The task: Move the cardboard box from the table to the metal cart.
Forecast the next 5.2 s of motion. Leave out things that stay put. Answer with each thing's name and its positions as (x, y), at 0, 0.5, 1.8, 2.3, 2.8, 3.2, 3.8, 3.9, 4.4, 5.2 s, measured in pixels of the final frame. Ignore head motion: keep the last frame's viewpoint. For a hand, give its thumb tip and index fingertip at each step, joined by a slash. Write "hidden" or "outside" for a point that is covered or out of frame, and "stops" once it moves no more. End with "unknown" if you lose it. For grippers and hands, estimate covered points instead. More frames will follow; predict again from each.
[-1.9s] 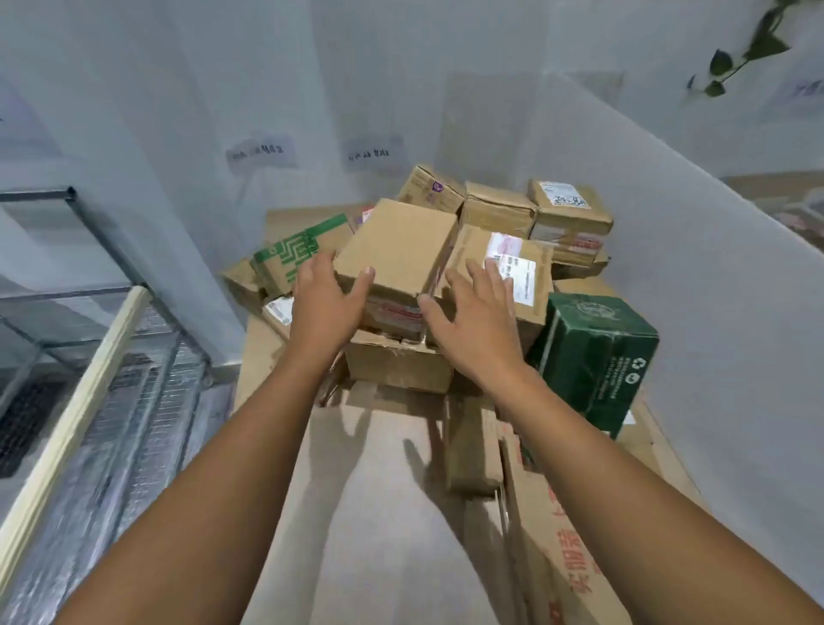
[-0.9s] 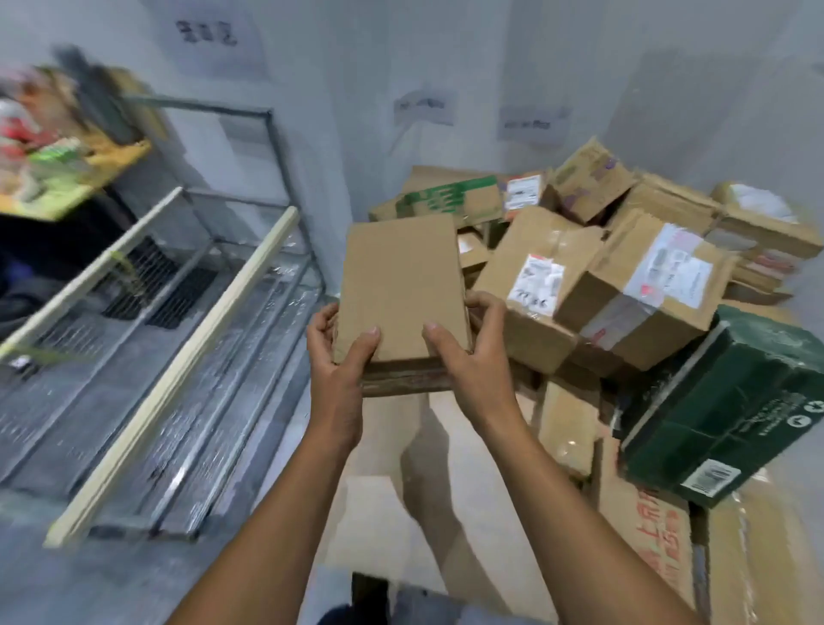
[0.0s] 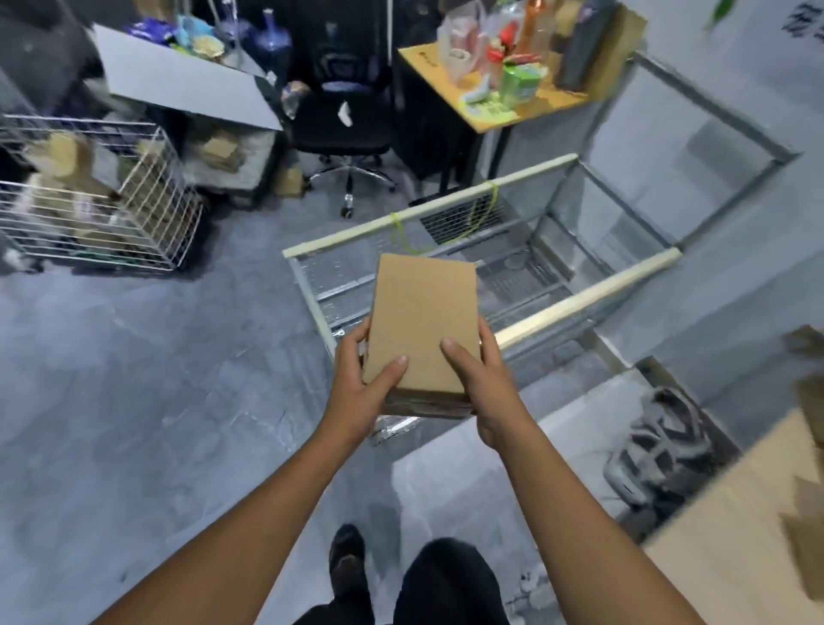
plain brown cardboard box: (424, 329) (392, 291) (344, 327) stops
left hand: (405, 359)/(374, 317) (365, 281)/(344, 279) (342, 298)/(309, 277) (348, 287)/(320, 267) (436, 277)/(433, 254) (620, 447)/(633, 400) outside outside outside outside
right hand: (438, 342)/(467, 312) (408, 287)/(420, 273) (350, 330)/(362, 311) (372, 289)/(383, 277) (497, 293)/(528, 291) (728, 576)/(807, 617) outside outside outside outside

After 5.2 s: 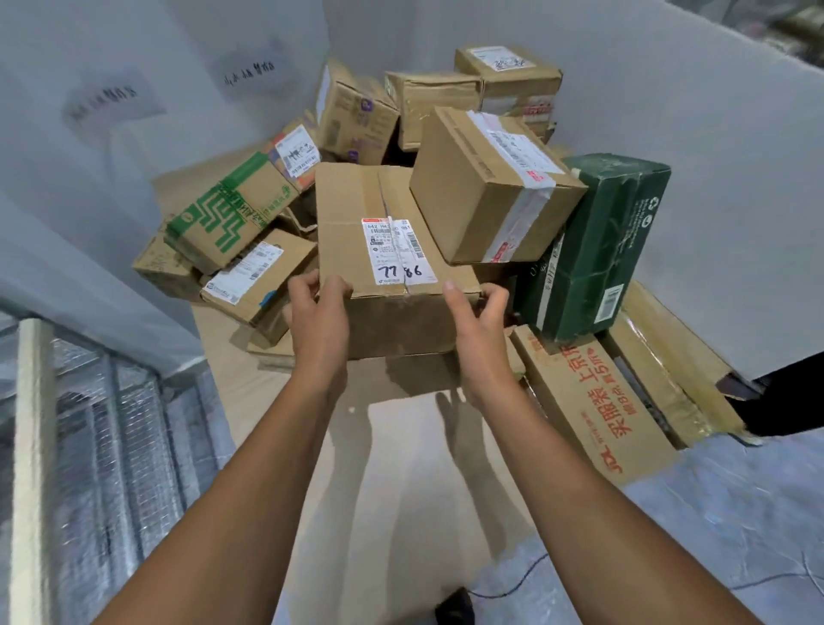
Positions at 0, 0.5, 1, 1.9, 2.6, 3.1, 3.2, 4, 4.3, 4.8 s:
large cardboard box with label marked 7786: (390, 251) (333, 322) (129, 454) outside outside outside stops
left hand: (342, 282)/(329, 273) (282, 402)/(235, 382) (17, 623)/(14, 578) outside outside outside outside outside outside outside
right hand: (445, 282)/(465, 289) (413, 364)/(415, 341) (186, 489)/(212, 438) outside outside outside outside outside outside outside/(240, 541)

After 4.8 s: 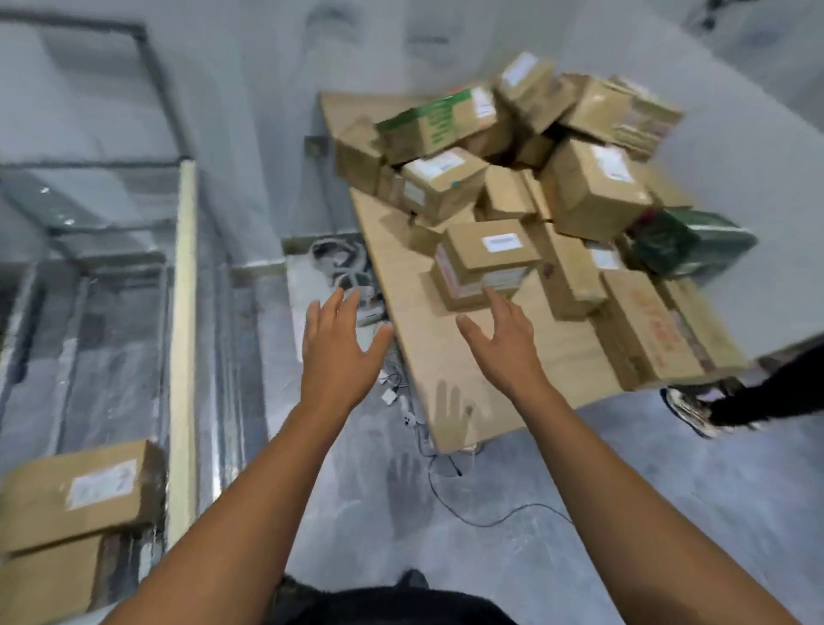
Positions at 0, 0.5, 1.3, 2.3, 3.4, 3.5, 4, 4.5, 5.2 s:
small cardboard box with white-red tape and barcode sticker: (485, 262) (485, 262) (490, 265) (101, 320) (58, 423) (58, 432) stops
left hand: (386, 322)/(355, 291) (493, 291)/(463, 263) (481, 263)/(464, 263) (94, 336)/(56, 350) (70, 432)/(64, 454) (72, 440)/(57, 458) (47, 433)/(16, 456) (58, 336)/(33, 349) (395, 212)/(378, 202)
right hand: (462, 314)/(488, 284) (562, 312)/(576, 298) (505, 264)/(514, 263) (127, 323)/(123, 277) (74, 410)/(60, 406) (73, 421)/(59, 414) (54, 402)/(50, 389) (92, 304)/(99, 278) (451, 210)/(474, 199)

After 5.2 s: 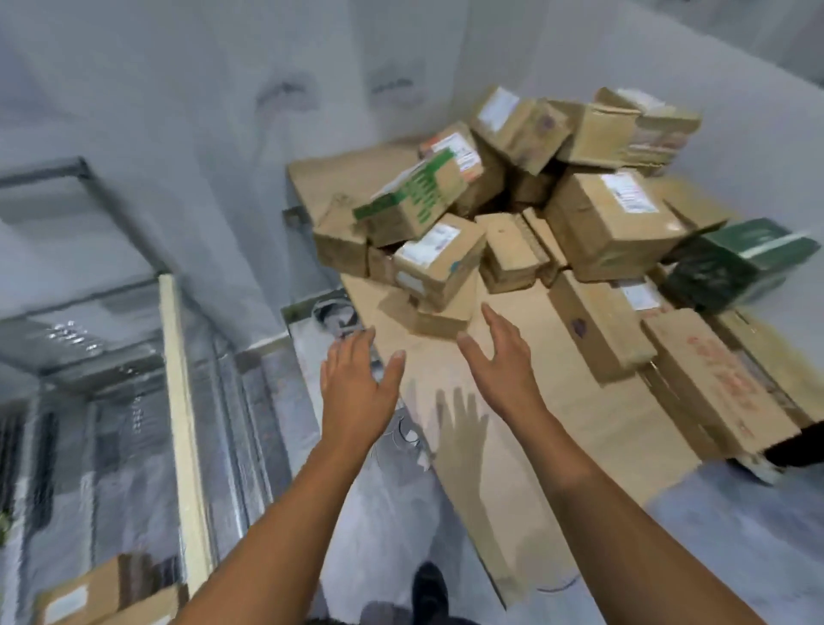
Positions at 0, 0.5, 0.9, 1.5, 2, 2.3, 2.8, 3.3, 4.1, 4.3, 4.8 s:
cardboard box with green print: (412, 197) (412, 197) (412, 186) (382, 171) (90, 302) (6, 435) (98, 502) (104, 540) stops
left hand: (396, 351)/(373, 332) (398, 215)/(368, 204) (381, 183)/(360, 186) (363, 179)/(339, 181) (89, 328)/(59, 337) (4, 456)/outside (80, 534)/(66, 566) (131, 542)/(94, 563) (61, 495)/(21, 524) (91, 449)/(49, 466) (352, 306)/(329, 294)
right hand: (462, 331)/(485, 303) (472, 246)/(488, 237) (411, 166)/(447, 169) (405, 172)/(429, 161) (88, 275)/(122, 267) outside/(15, 383) (94, 492)/(93, 471) (110, 527)/(99, 515) (65, 442)/(80, 418) (126, 386)/(148, 357) (408, 290)/(434, 268)

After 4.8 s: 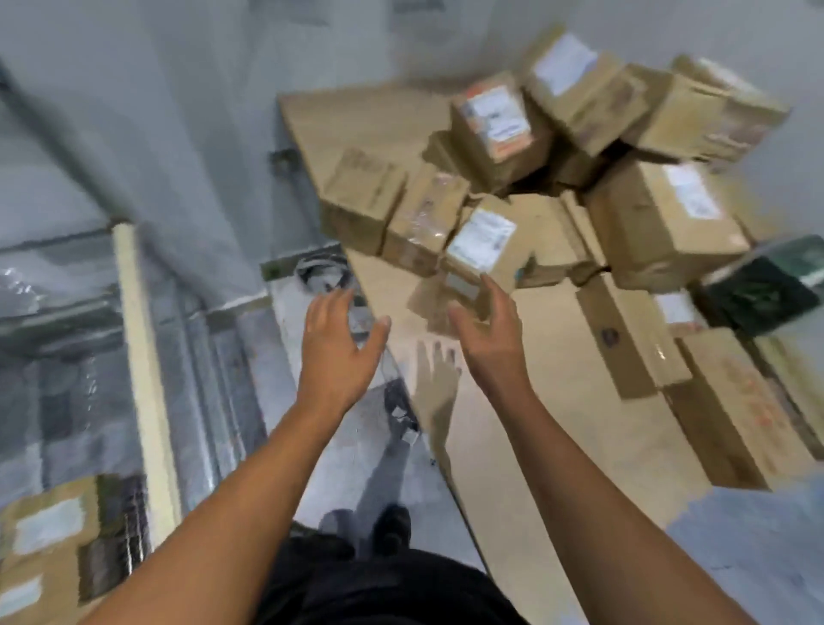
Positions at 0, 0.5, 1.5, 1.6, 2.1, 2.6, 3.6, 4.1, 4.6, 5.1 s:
small cardboard box with white label and blue tape patch: (489, 247) (484, 253) (264, 242) (187, 259) outside outside (50, 463) stops
left hand: (382, 317)/(349, 293) (482, 251)/(447, 230) (252, 267)/(214, 249) (169, 288)/(127, 281) outside outside (50, 464)/(11, 489) (24, 381)/outside (253, 255)/(232, 244) (550, 273)/(529, 247)
right hand: (453, 303)/(482, 275) (542, 265)/(561, 265) (286, 253)/(288, 211) (207, 269)/(205, 226) outside outside (28, 442)/(35, 430) (67, 340)/(79, 320) (293, 239)/(309, 220) (621, 290)/(636, 282)

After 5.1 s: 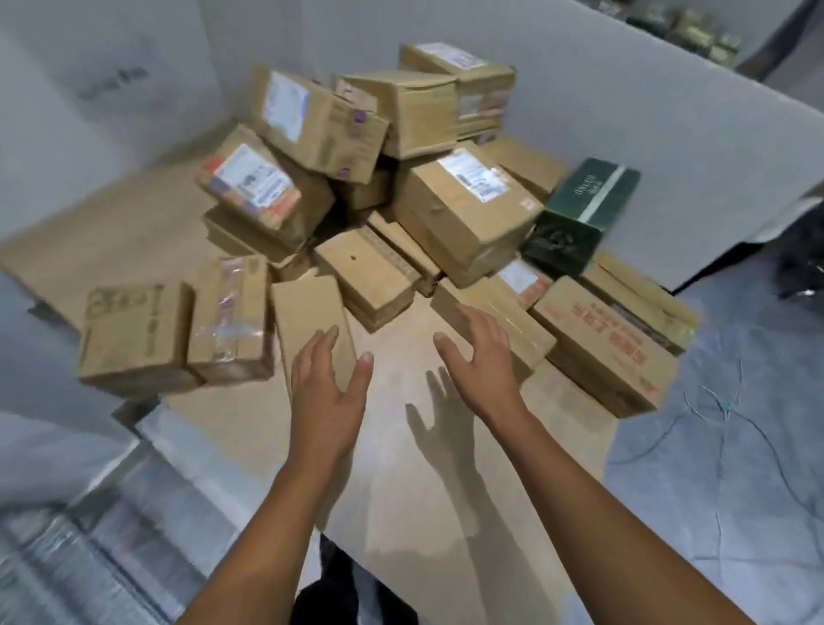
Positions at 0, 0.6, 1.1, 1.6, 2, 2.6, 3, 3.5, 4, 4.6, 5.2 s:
cardboard box with white label and small red sticker: (466, 209) (463, 210) (459, 241) (443, 361) (272, 425) outside outside outside outside outside outside
left hand: (363, 350)/(335, 324) (484, 208)/(434, 187) (474, 232)/(464, 229) (458, 406)/(420, 371) (198, 576)/(145, 524) outside outside outside outside outside outside
right hand: (439, 330)/(455, 304) (529, 218)/(548, 207) (549, 207)/(534, 213) (524, 379)/(515, 340) (313, 512)/(321, 410) outside outside outside outside outside outside

